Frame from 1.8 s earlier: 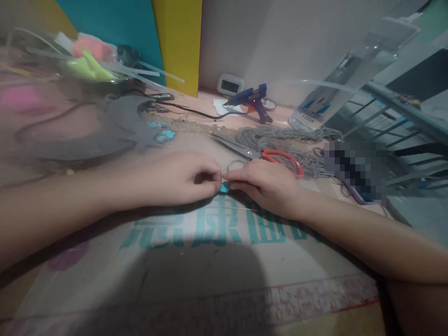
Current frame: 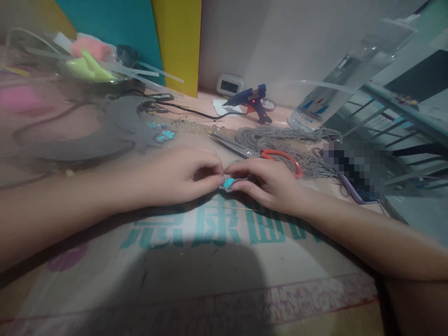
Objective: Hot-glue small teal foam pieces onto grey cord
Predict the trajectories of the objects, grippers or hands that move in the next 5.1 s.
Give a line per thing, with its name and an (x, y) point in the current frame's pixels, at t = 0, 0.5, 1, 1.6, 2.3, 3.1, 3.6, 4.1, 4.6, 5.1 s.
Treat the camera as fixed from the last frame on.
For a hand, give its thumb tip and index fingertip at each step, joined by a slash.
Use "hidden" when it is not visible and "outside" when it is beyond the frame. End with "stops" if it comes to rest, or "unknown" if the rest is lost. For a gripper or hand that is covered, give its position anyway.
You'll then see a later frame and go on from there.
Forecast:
small teal foam piece on grey cord: (229, 183) (226, 176) (224, 172) (224, 172) (224, 173) (223, 169) (229, 169) (225, 175) (226, 177) (227, 162)
left hand: (225, 180)/(217, 188) (221, 173)/(215, 181) (221, 171)/(214, 180) (220, 171)/(212, 181) (219, 171)/(213, 180) (218, 168)/(212, 178) (226, 167)/(217, 179) (220, 172)/(213, 182) (220, 173)/(212, 183) (222, 162)/(214, 174)
right hand: (231, 188)/(225, 176) (251, 178)/(247, 147) (258, 165)/(250, 177) (253, 170)/(251, 163) (255, 178)/(257, 173) (255, 172)/(258, 176) (227, 187)/(230, 182) (258, 143)/(252, 119) (265, 142)/(263, 124) (246, 157)/(234, 174)

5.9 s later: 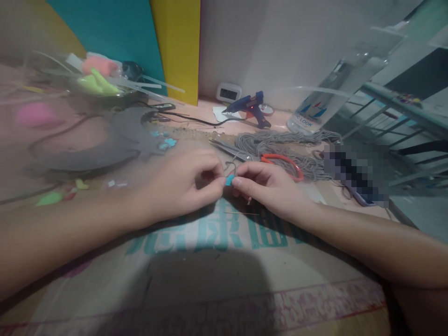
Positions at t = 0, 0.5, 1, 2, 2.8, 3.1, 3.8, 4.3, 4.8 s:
small teal foam piece on grey cord: (230, 180) (229, 180) (229, 178) (227, 173) (232, 170) (233, 177) (231, 182) (231, 183) (227, 187)
left hand: (222, 182)/(214, 188) (222, 181)/(215, 187) (221, 179)/(214, 186) (221, 172)/(213, 182) (226, 171)/(218, 181) (231, 184)/(221, 186) (229, 177)/(225, 182) (229, 184)/(226, 184) (227, 182)/(222, 188)
right hand: (227, 183)/(234, 186) (226, 186)/(234, 187) (230, 179)/(234, 192) (230, 178)/(229, 190) (235, 173)/(235, 180) (233, 176)/(236, 182) (233, 181)/(235, 187) (232, 182)/(234, 188) (230, 187)/(231, 190)

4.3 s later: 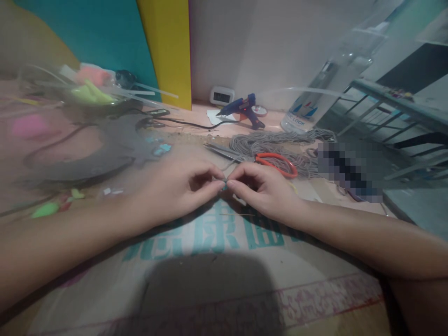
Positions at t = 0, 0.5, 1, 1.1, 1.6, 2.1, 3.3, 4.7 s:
small teal foam piece on grey cord: (225, 186) (222, 189) (222, 192) (222, 191) (227, 180) (226, 180) (223, 174) (228, 189)
left hand: (223, 186)/(221, 187) (221, 185)/(217, 191) (219, 186)/(215, 190) (219, 185)/(218, 188) (221, 183)/(214, 190) (226, 186)/(214, 189) (223, 180)/(217, 185) (225, 192)/(219, 200)
right hand: (226, 184)/(229, 190) (224, 189)/(226, 192) (224, 187)/(224, 191) (224, 186)/(225, 190) (229, 178)/(232, 183) (228, 175)/(232, 183) (227, 179)/(227, 190) (229, 186)/(217, 164)

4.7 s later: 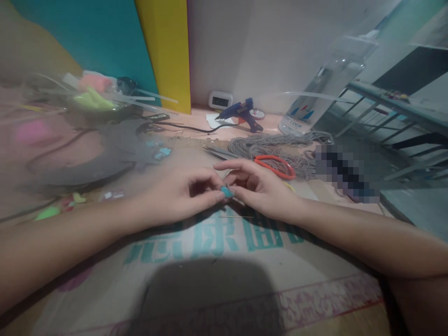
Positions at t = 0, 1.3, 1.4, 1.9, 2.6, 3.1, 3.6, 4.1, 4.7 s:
small teal foam piece on grey cord: (227, 191) (214, 166) (214, 165) (214, 166) (212, 161) (209, 162) stops
dark blue hot glue gun: (239, 110) (239, 110) (239, 110) (240, 110) (262, 106) (268, 163) (262, 165) stops
left hand: (224, 195)/(218, 203) (211, 169)/(206, 176) (210, 169)/(205, 176) (210, 169)/(205, 176) (208, 166)/(202, 172) (205, 168)/(201, 172) stops
right hand: (228, 188)/(216, 167) (271, 128)/(263, 127) (268, 125)/(261, 122) (242, 121)/(244, 118) (249, 120)/(245, 127) (251, 171)/(259, 173) (248, 175)/(257, 176) stops

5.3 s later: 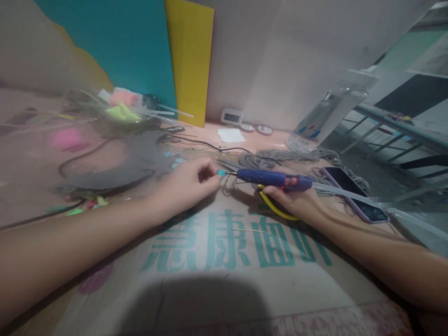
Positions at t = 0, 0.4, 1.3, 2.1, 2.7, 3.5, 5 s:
small teal foam piece on grey cord: (222, 174) (221, 172) (223, 176) (223, 171) (223, 170) (229, 182) (227, 188)
dark blue hot glue gun: (274, 179) (274, 178) (280, 120) (249, 128) stops
left hand: (219, 179)/(214, 183) (220, 177)/(214, 182) (221, 179)/(215, 184) (221, 175)/(214, 180) (221, 175)/(214, 179) (227, 185)/(221, 191) (224, 172)/(232, 171)
right hand: (258, 186)/(270, 188) (259, 185)/(272, 189) (273, 129)/(272, 134) (264, 138)/(265, 138) (234, 173)/(226, 176) (241, 176)/(231, 163) (228, 190)/(231, 190)

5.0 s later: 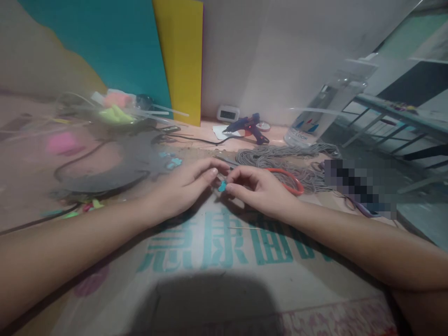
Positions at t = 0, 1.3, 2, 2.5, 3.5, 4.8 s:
left hand: (218, 171)/(228, 169) (219, 185)/(214, 187) (222, 180)/(220, 186) (225, 177)/(218, 188) (222, 184)/(224, 184) (224, 180)/(224, 183)

